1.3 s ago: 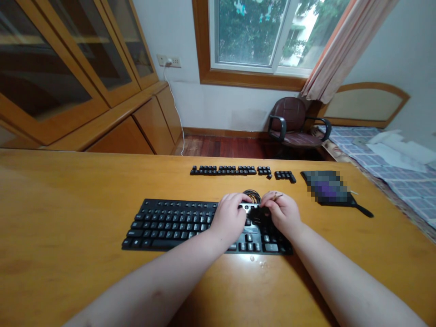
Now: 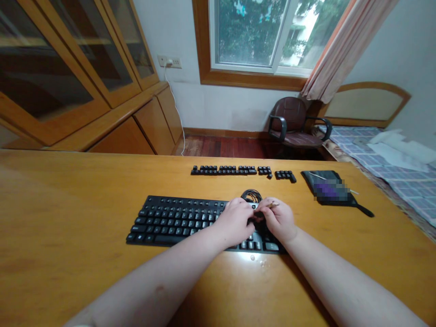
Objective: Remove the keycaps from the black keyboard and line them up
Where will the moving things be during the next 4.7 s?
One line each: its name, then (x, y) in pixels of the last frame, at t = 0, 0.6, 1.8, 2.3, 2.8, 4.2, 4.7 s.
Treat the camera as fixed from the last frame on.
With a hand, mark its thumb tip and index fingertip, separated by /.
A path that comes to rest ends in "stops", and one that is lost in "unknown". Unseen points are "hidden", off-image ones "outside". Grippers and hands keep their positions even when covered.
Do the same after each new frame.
wire keycap puller with black handle: (264, 210) (264, 209) (275, 198) (274, 194) (265, 192) (263, 204) (272, 183)
small black keycap: hidden hidden (263, 214) (256, 205) (244, 194) (252, 199) (266, 177)
left hand: (252, 223)/(254, 221) (253, 225)/(257, 223) (262, 219)/(266, 209) (255, 209)/(262, 200) (240, 199)/(247, 192) (250, 201)/(251, 202) (248, 200)/(253, 206)
right hand: (262, 208)/(257, 213) (264, 207)/(259, 213) (287, 183)/(276, 191) (289, 182)/(276, 188) (273, 184)/(266, 188) (257, 207)/(252, 198) (270, 179)/(266, 176)

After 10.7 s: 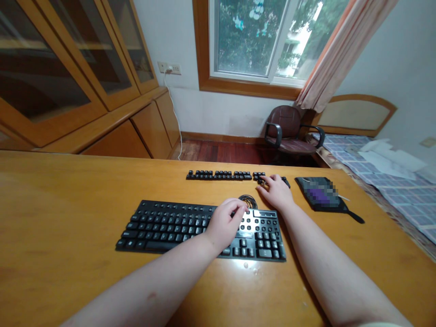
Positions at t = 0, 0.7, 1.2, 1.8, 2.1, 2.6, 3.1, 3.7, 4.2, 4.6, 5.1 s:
black keyboard: (202, 230) (202, 230) (202, 230) (202, 230) (202, 230) (202, 230) (202, 230) (202, 230) (203, 230) (207, 231) (212, 230)
wire keycap puller with black handle: (264, 184) (263, 185) (267, 182) (269, 184) (268, 184) (273, 181) (261, 199) (251, 208) (245, 214) (252, 212) (256, 214)
left hand: (244, 207)/(248, 213) (244, 207)/(248, 213) (243, 207)/(248, 213) (244, 207)/(248, 213) (244, 207)/(248, 214) (244, 207)/(248, 214) (243, 206)/(247, 212) (236, 202)/(243, 208) (235, 202)/(241, 205) (239, 208)/(245, 207) (252, 233)/(252, 226)
right hand: (259, 186)/(262, 177) (255, 188)/(259, 175) (264, 183)/(265, 177) (269, 184)/(266, 182) (268, 185)/(265, 182) (270, 180)/(268, 177) (264, 189)/(260, 197) (246, 205)/(248, 211) (238, 216)/(241, 221) (244, 208)/(246, 216) (254, 202)/(253, 216)

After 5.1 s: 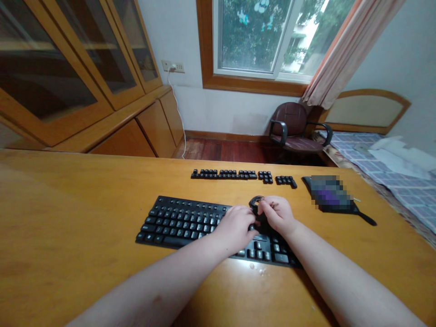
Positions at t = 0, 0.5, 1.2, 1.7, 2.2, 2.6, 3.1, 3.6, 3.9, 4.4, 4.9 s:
wire keycap puller with black handle: (263, 214) (265, 212) (272, 201) (271, 195) (264, 199) (264, 204) (263, 206) (269, 192) (271, 190) (267, 191) (266, 191)
small black keycap: hidden hidden (255, 216) (252, 209) (248, 203) (248, 202) (248, 203) (264, 188) (266, 189) (262, 186) (261, 184)
left hand: (258, 234)/(258, 226) (259, 233)/(258, 226) (258, 222)/(260, 206) (253, 214)/(257, 204) (251, 209)/(246, 199) (249, 209)/(246, 199) (248, 207)/(246, 202) (245, 207)/(248, 200) (246, 208)/(249, 202) (246, 208)/(250, 204) (246, 209)/(251, 206)
right hand: (260, 202)/(260, 216) (264, 201)/(261, 215) (283, 184)/(272, 195) (284, 179)/(271, 189) (263, 196)/(256, 195) (254, 205)/(251, 199) (251, 209)/(250, 202) (265, 190)/(265, 187) (268, 188)/(268, 190) (264, 189)/(262, 187) (263, 190)/(262, 184)

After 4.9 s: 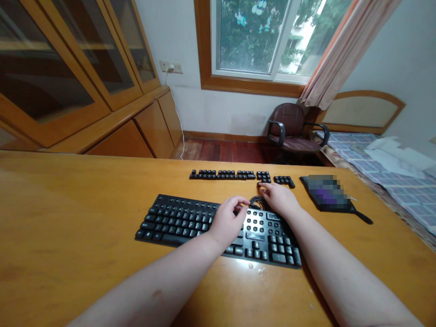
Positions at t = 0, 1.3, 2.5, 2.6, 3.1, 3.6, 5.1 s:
black keyboard: (217, 230) (217, 230) (217, 230) (217, 230) (224, 228) (228, 226) (228, 226)
wire keycap puller with black handle: (264, 192) (265, 190) hidden hidden hidden (271, 205) (261, 211)
left hand: (244, 209)/(249, 206) (244, 208)/(250, 207) (239, 205)/(243, 203) (239, 204)/(243, 203) (243, 206)/(247, 205) (255, 229)/(256, 213) (255, 225)/(256, 218)
right hand: (261, 190)/(260, 185) (260, 191)/(261, 182) (249, 225)/(245, 207) (251, 230)/(244, 208) (258, 229)/(249, 210) (278, 187)/(266, 200) (256, 208)/(253, 216)

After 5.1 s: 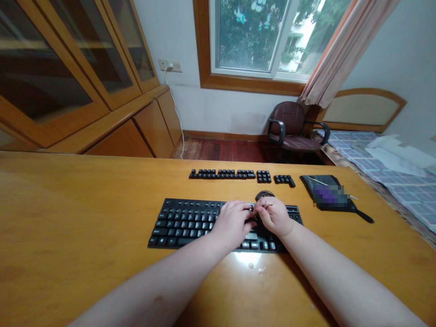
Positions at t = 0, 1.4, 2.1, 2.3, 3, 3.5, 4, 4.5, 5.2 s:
wire keycap puller with black handle: (261, 210) (270, 197) (255, 203) (259, 199) (257, 194) (257, 193) (254, 193) (253, 192) (255, 183)
wide black keycap: hidden (260, 199) (244, 200) (246, 196) (252, 192) (252, 191) (252, 184) (253, 181) (250, 180)
left hand: (255, 224)/(257, 217) (251, 210)/(255, 209) (240, 199)/(245, 196) (243, 203)/(244, 193) (242, 204)/(245, 200) (241, 204)/(246, 202) (242, 204)/(248, 202) stops
right hand: (256, 207)/(253, 216) (270, 192)/(262, 195) (250, 206)/(245, 200) (253, 199)/(249, 195) (255, 193)/(257, 192) (256, 192)/(257, 195) (251, 193)/(252, 185) (250, 193)/(250, 187) (251, 183)/(252, 181)

